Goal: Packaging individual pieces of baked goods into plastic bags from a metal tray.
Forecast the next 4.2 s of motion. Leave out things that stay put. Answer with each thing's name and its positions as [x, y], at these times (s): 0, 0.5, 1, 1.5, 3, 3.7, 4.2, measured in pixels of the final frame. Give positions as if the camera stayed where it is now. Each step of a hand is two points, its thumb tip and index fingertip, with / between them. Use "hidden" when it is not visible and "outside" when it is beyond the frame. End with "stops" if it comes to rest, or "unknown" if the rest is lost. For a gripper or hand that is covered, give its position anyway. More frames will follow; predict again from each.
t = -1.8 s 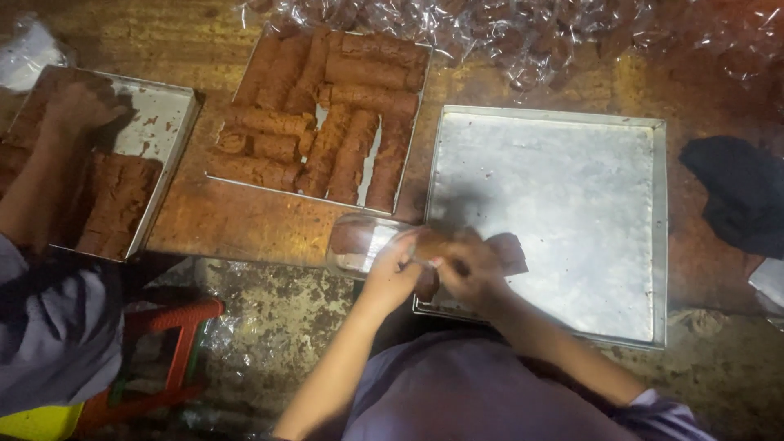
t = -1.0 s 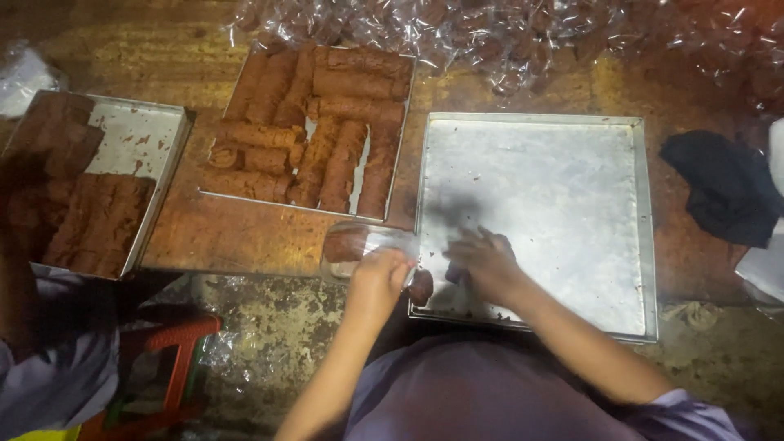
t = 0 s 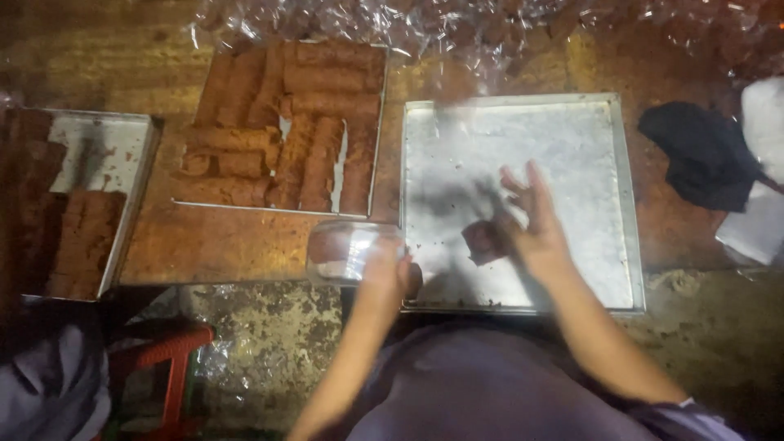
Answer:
brown cake slice: [483, 236] [487, 190] [439, 229] hidden hidden hidden hidden
brown cake slice: [490, 255] [490, 255] [490, 255] [490, 255] [485, 231] [448, 251] hidden
small clear plastic bag: hidden [377, 246] [437, 230] hidden hidden hidden hidden
small clear plastic bag: hidden hidden hidden hidden [374, 247] [446, 250] hidden
left hand: [413, 263]/[404, 246] [389, 262]/[400, 252] [442, 267]/[455, 248] [398, 264]/[395, 261] [391, 262]/[393, 254] [418, 266]/[424, 257] [379, 260]/[383, 252]
right hand: [502, 221]/[515, 172] [482, 200]/[494, 185] [447, 261]/[458, 218] [492, 221]/[491, 194] [484, 237]/[493, 208] [452, 230]/[448, 200] [401, 296]/[402, 288]

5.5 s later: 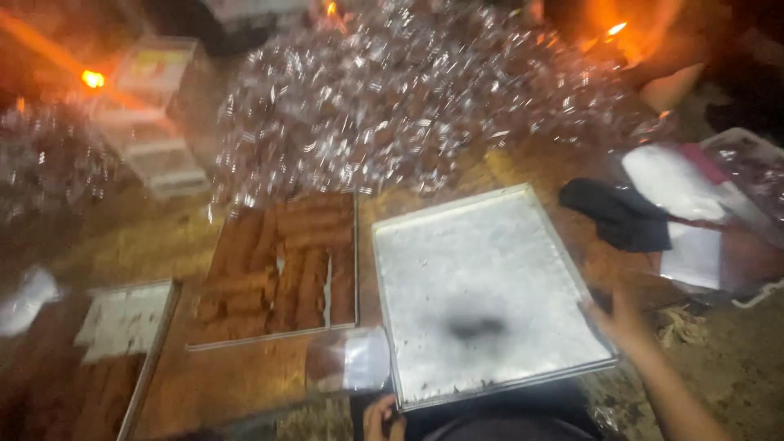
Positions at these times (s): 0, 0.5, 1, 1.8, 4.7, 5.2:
square metal tray: [488, 294] [470, 290] [633, 313] outside hidden hidden
right hand: [579, 294]/[595, 295] [585, 308]/[579, 307] outside outside outside unknown

